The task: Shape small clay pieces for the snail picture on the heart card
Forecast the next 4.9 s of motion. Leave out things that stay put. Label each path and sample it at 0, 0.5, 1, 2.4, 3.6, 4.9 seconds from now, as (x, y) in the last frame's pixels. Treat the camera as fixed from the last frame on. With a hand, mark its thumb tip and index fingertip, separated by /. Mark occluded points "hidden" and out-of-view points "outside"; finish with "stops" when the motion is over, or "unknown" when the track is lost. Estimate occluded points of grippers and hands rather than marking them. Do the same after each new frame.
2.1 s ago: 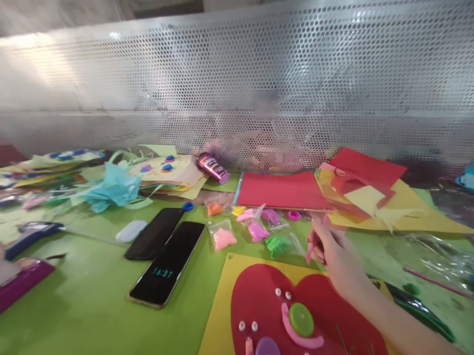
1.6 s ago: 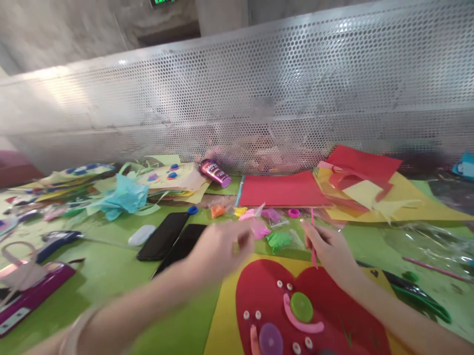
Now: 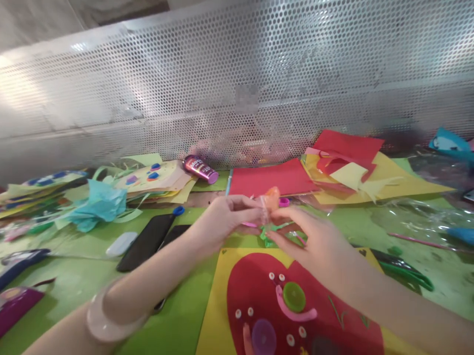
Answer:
bag of orange clay: (270, 201) (270, 217) (264, 223) (263, 239) (254, 251) (220, 229)
left hand: (262, 210)/(260, 212) (277, 228)/(269, 231) (275, 230)/(268, 241) (267, 223)/(263, 224) (264, 225)/(262, 230) (237, 204)/(235, 208)
right hand: (273, 230)/(270, 221) (281, 229)/(289, 243) (294, 233)/(268, 225) (294, 202)/(287, 206) (269, 244)/(279, 248) (273, 232)/(266, 232)

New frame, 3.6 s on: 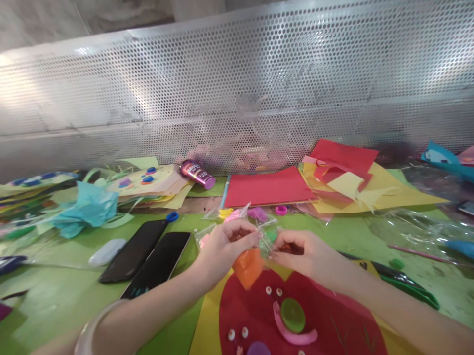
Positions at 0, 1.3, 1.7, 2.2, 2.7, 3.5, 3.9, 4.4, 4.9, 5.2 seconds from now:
bag of orange clay: (250, 262) (215, 237) (203, 232) (190, 227) (179, 222) stops
bag of yellow clay: (226, 213) (226, 213) (226, 213) (226, 193) (256, 219) (266, 259) (268, 255) (261, 248) (256, 231) (256, 233)
left hand: (261, 234)/(259, 239) (233, 211)/(231, 215) (211, 209)/(213, 204) (223, 197)/(225, 198) (248, 217)/(251, 220) (267, 246)/(259, 256) (266, 246)/(260, 260) (260, 233)/(256, 237) (267, 238)/(262, 236) (266, 239)/(263, 236)
right hand: (267, 255)/(276, 259) (271, 242)/(263, 241) (267, 238)/(264, 242) (264, 249)/(270, 257) (279, 230)/(267, 228) (269, 247)/(278, 262) (271, 245)/(274, 249) (266, 251)/(267, 246) (271, 240)/(272, 240) (269, 244)/(270, 243)

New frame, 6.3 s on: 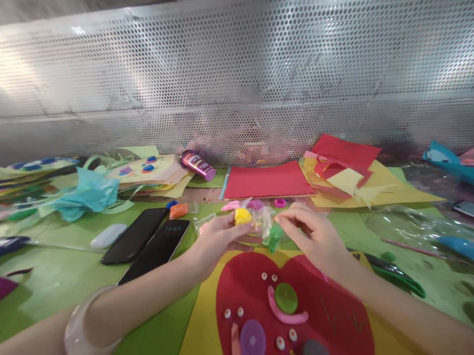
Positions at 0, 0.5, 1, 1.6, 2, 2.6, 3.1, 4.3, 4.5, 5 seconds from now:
bag of yellow clay: (247, 219) (233, 205) (226, 216) stops
small yellow-orange clay piece: hidden (277, 206) (275, 226) (266, 235) (260, 241) (260, 244) (260, 246) (263, 253) (259, 257) (260, 257)
left hand: (257, 222)/(258, 224) (236, 211)/(240, 199) (255, 229)/(258, 215) (263, 240)/(263, 251) (257, 236)/(268, 245) (260, 251)/(263, 257) (257, 241)/(264, 251) (262, 247)/(263, 258) (261, 244)/(267, 257) (265, 253)/(262, 264)
right hand: (278, 218)/(279, 225) (278, 211)/(269, 210) (266, 231)/(270, 235) (264, 239)/(258, 241) (268, 236)/(262, 230) (266, 249)/(250, 251) (273, 235)/(266, 240) (274, 243)/(271, 245) (264, 254)/(258, 244) (267, 252)/(262, 257)

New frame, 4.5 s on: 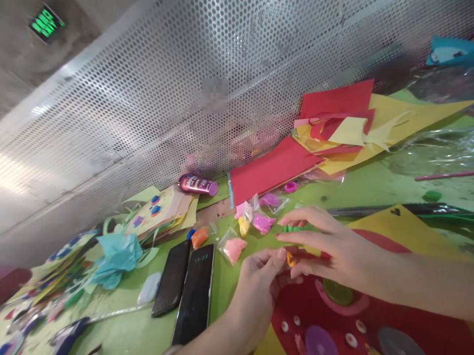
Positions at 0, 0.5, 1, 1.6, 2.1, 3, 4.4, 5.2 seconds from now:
small yellow-orange clay piece: (290, 259) (291, 259) (291, 252) (291, 245) (292, 248) (289, 254) (295, 236) (294, 240)
left hand: (287, 245)/(299, 255) (294, 254)/(296, 265) (288, 248)/(299, 253) (287, 246)/(295, 249) (284, 246)/(292, 250) (285, 247)/(293, 255) (286, 245)/(302, 251) (288, 246)/(304, 252)
right hand: (294, 254)/(284, 247) (296, 252)/(293, 259) (294, 249)/(282, 245) (296, 242)/(282, 232) (298, 233)/(295, 235) (298, 254)/(279, 247) (300, 232)/(288, 237) (296, 237)/(292, 243)

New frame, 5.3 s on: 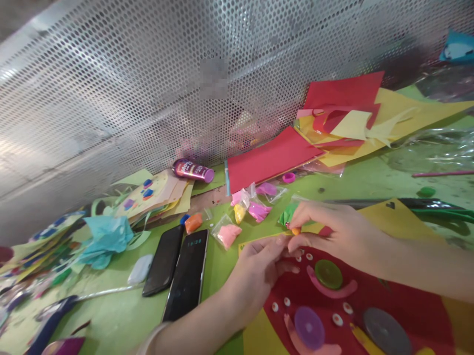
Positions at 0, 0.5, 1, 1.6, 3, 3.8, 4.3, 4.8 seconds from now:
small yellow-orange clay piece: (295, 231) (295, 227) (287, 232) (289, 229) (283, 235) (292, 237) (297, 238) hidden
left hand: (285, 235)/(301, 243) (284, 232)/(298, 239) (286, 234)/(297, 240) (280, 231)/(283, 241) (276, 228)/(276, 237) (285, 266)/(293, 267) (276, 265)/(280, 262) unknown
right hand: (293, 225)/(293, 231) (295, 222)/(293, 228) (284, 230)/(279, 236) (291, 225)/(289, 234) (291, 224)/(281, 232) (289, 217)/(287, 222) (291, 236)/(297, 237) (304, 258)/(287, 233)

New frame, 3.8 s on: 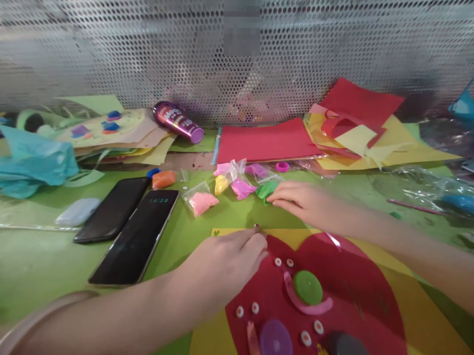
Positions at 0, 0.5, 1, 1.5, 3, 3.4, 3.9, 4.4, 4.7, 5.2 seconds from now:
small yellow-orange clay piece: (273, 223) (275, 225) hidden hidden (258, 244) (261, 241) (264, 237) (267, 233) (255, 236) (271, 237)
left hand: (258, 249)/(263, 251) (250, 246)/(252, 244) unknown
right hand: (275, 203)/(270, 208) (270, 223)/(275, 225) (277, 245)/(266, 218) (276, 252)/(265, 219) (262, 237)/(258, 246) (262, 240)/(253, 251) (272, 242)/(259, 252) (266, 232)/(261, 237) (270, 233)/(260, 242) (265, 234)/(269, 240)

